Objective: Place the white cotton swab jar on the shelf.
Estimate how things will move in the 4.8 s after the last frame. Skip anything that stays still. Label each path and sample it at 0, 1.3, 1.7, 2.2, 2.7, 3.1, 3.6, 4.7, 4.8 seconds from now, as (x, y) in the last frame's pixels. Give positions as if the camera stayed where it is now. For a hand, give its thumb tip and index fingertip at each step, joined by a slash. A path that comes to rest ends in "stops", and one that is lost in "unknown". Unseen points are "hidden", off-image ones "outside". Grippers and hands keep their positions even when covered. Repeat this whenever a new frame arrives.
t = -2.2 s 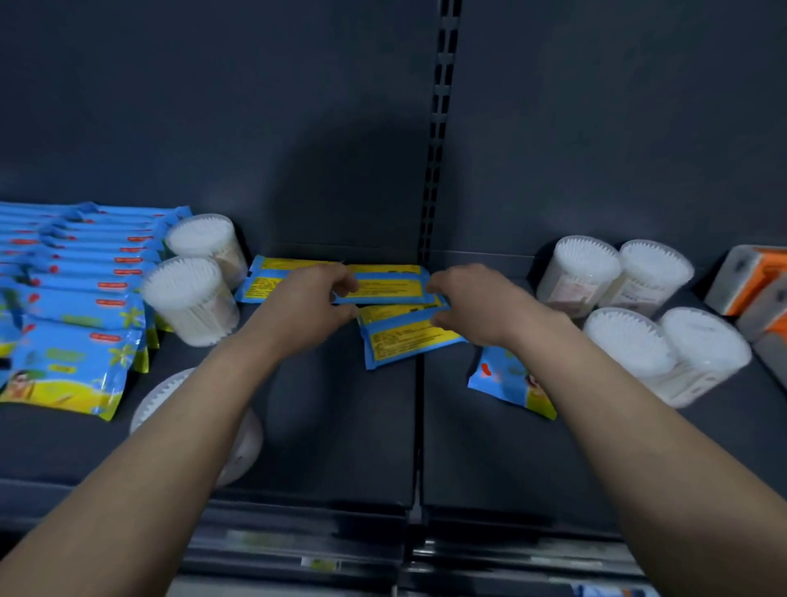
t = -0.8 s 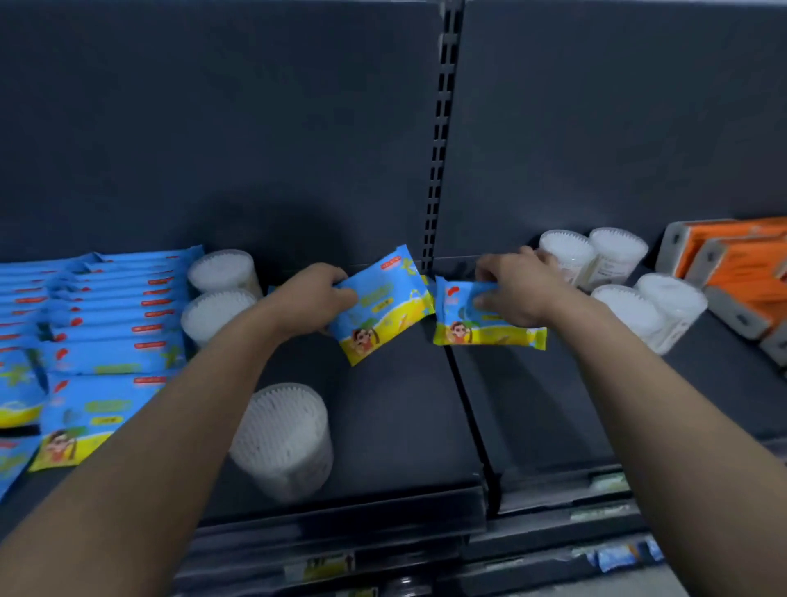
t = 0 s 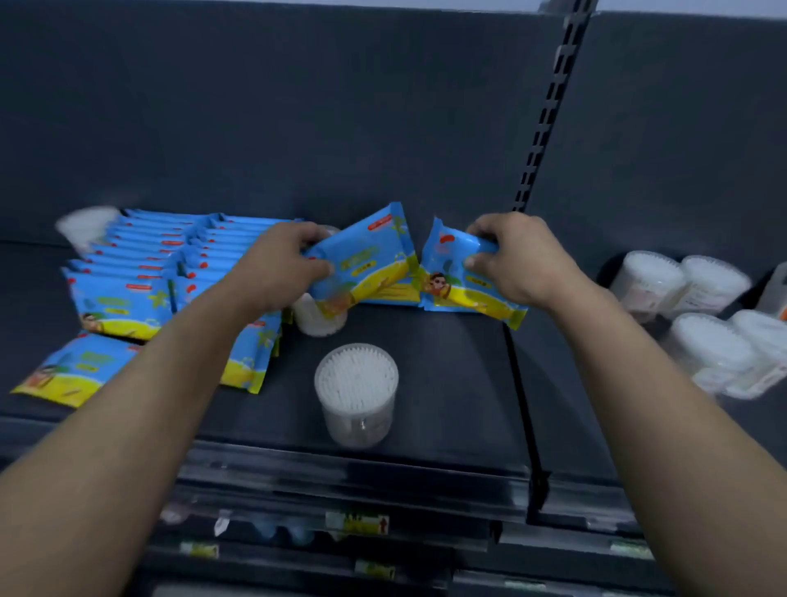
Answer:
blue and yellow wet wipe pack: (363, 261) (173, 357) (144, 317) outside outside (102, 324) (77, 364) (98, 358) (98, 359)
blue and yellow wet wipe pack: (471, 277) (201, 306) (183, 284) (13, 269) (52, 261) (193, 345) (202, 360) (196, 357) (192, 383)
left hand: (329, 265)/(340, 246) (156, 342)/(166, 320) (118, 300)/(119, 286) outside outside (84, 307)/(92, 287) (48, 343)/(69, 324) (67, 357)/(73, 321) (69, 334)/(67, 312)
right hand: (465, 255)/(462, 238) (213, 287)/(214, 254) (198, 257)/(201, 235) (22, 245)/(27, 230) (57, 249)/(67, 223) (185, 329)/(191, 319) (189, 344)/(199, 318) (182, 314)/(195, 290) (169, 305)/(187, 281)

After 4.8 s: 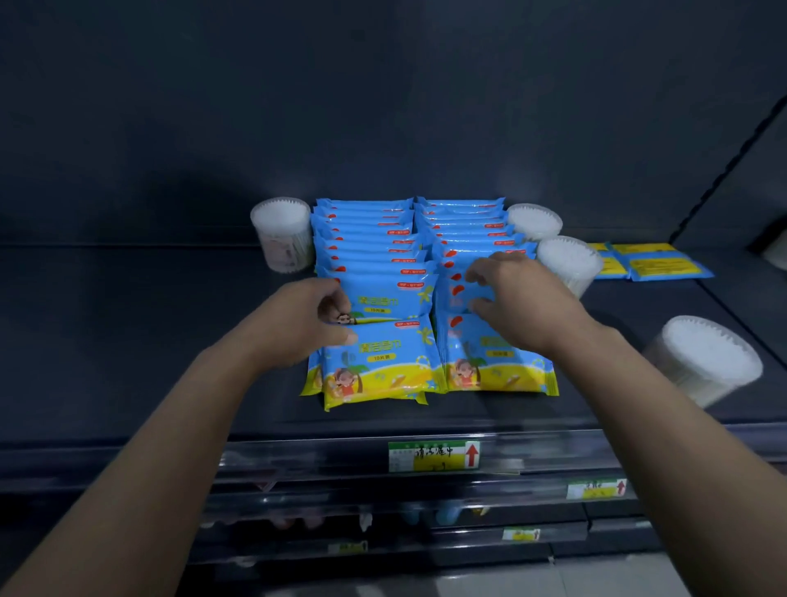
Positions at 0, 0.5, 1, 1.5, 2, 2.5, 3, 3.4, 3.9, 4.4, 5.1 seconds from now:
white cotton swab jar: (284, 234) (284, 234) (289, 229) (271, 201) (454, 183) (511, 194) (725, 204) outside outside outside outside
white cotton swab jar: (569, 266) (569, 266) (569, 266) (569, 266) (569, 266) (604, 249) outside outside outside outside outside
left hand: (355, 341)/(347, 317) (302, 256)/(298, 241) (297, 233)/(274, 196) (292, 207)/(246, 153) (485, 196)/(450, 115) (561, 209)/(515, 129) outside/(747, 130) outside outside outside outside
right hand: (471, 297)/(467, 272) (425, 246)/(421, 210) (400, 222)/(400, 186) (423, 227)/(436, 192) (553, 280)/(572, 211) (591, 248)/(602, 195) outside outside outside outside outside

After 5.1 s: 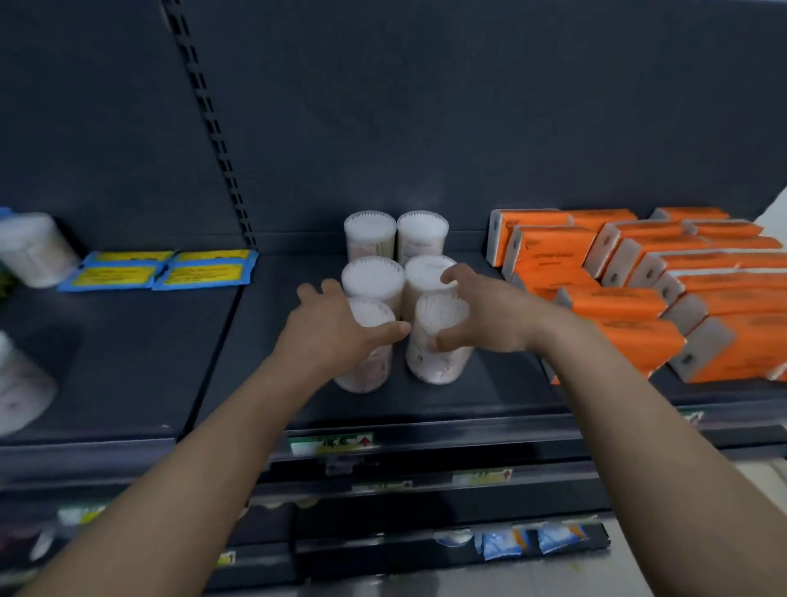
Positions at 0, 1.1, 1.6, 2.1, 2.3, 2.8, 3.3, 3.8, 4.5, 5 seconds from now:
white cotton swab jar: (365, 345) (364, 336) (364, 336) (364, 336) (364, 336) (364, 336) (366, 336) (374, 326) (367, 329) (367, 329)
white cotton swab jar: (440, 337) (436, 321) (436, 321) (436, 321) (436, 321) (436, 321) (433, 327) (440, 320) (432, 313) (432, 313)
white cotton swab jar: (373, 283) (381, 272) (361, 271) (362, 269) (362, 269) (369, 268) (364, 261) stops
white cotton swab jar: (429, 278) (427, 280) (430, 275) (432, 272) (432, 271) (432, 269) (434, 262) stops
left hand: (409, 325)/(338, 294) (399, 283)/(370, 250) (376, 249)/(340, 235) (375, 265)/(352, 233) (377, 274)/(354, 230) (384, 269)/(360, 225) (375, 321)/(370, 271) (376, 338)/(373, 271) (283, 281)/(275, 255) outside
right hand: (429, 343)/(438, 272) (421, 283)/(418, 239) (412, 266)/(420, 242) (430, 278)/(423, 240) (419, 275)/(429, 225) (422, 266)/(432, 212) (406, 309)/(410, 273) (420, 325)/(455, 273) (330, 265)/(332, 235) outside

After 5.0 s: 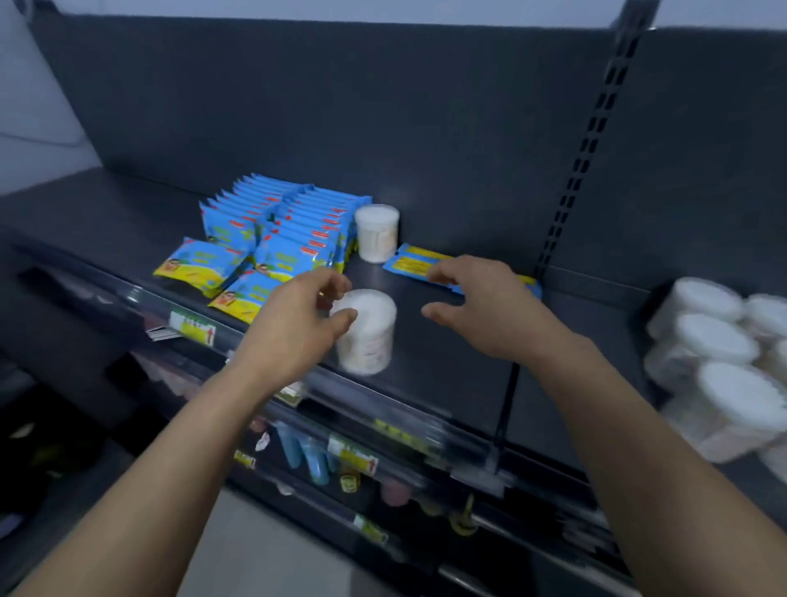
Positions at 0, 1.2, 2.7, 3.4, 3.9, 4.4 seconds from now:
white cotton swab jar: (365, 331) (337, 285) (542, 349) (547, 369) (613, 384) (597, 373)
white cotton swab jar: (376, 233) (378, 233) (625, 364) (614, 359) (637, 325) (636, 339)
left hand: (354, 311)/(352, 293) (333, 281)/(353, 233) (543, 353)/(584, 302) (549, 383)/(589, 324) (624, 402)/(640, 333) (621, 389)/(629, 326)
right hand: (420, 303)/(424, 272) (383, 238)/(384, 201) (590, 327)/(644, 310) (605, 359)/(637, 317) (636, 334)/(656, 322) (657, 348)/(647, 283)

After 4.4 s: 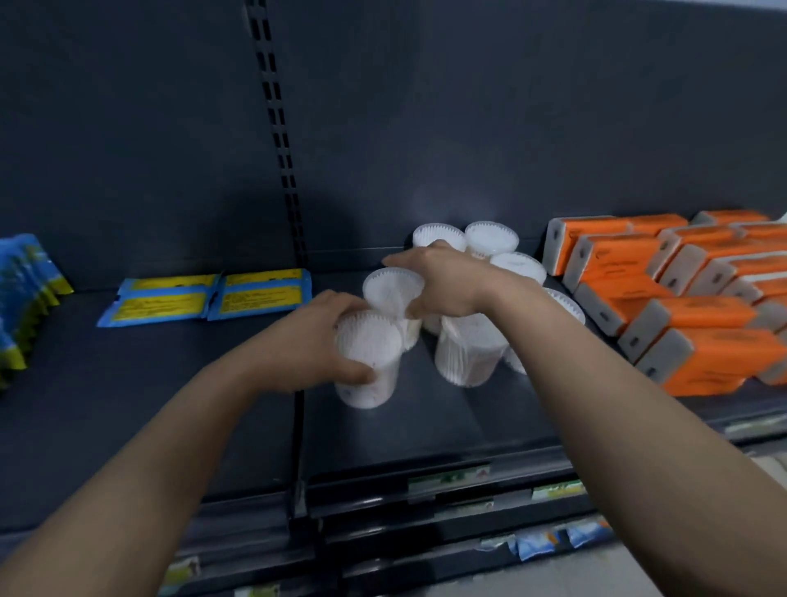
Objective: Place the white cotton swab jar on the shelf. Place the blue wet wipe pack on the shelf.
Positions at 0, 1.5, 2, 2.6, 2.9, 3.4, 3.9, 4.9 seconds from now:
blue and yellow wet wipe pack: (161, 300) (161, 300) (161, 300) (171, 297) (176, 295) (119, 276) outside outside
blue and yellow wet wipe pack: (259, 293) (259, 293) (259, 293) (251, 294) (253, 295) (248, 272) (137, 299) outside
white cotton swab jar: (368, 357) (414, 344) (413, 338) (413, 338) (413, 338) (413, 338) (413, 338) hidden
white cotton swab jar: (395, 303) (387, 281) stops
left hand: (383, 372)/(376, 301) (438, 357)/(413, 284) (229, 325)/(224, 297) (161, 333)/(169, 274) (161, 314)/(172, 275) (78, 264)/(97, 259) outside outside
right hand: (407, 310)/(382, 249) (419, 243)/(404, 223) (295, 288)/(285, 244) (244, 332)/(260, 269) (251, 311)/(265, 272) (248, 250)/(250, 250) (71, 249)/(134, 270) outside

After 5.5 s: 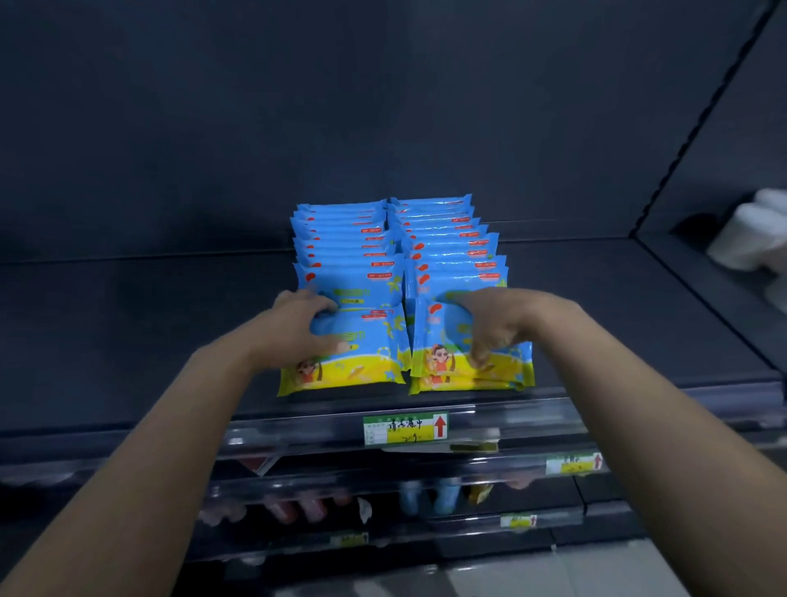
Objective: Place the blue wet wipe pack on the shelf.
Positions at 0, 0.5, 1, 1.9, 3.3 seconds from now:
blue and yellow wet wipe pack: (344, 352) (341, 369) (348, 339) (366, 325) (361, 322)
blue and yellow wet wipe pack: (472, 341) (470, 341) (461, 308) (460, 316) (462, 317)
left hand: (349, 344)/(343, 304) (353, 382)/(341, 325) (353, 349)/(345, 294) (368, 328)/(328, 261) (351, 340)/(307, 256)
right hand: (477, 363)/(436, 291) (470, 363)/(451, 306) (469, 310)/(455, 284) (473, 321)/(484, 256) (468, 329)/(526, 268)

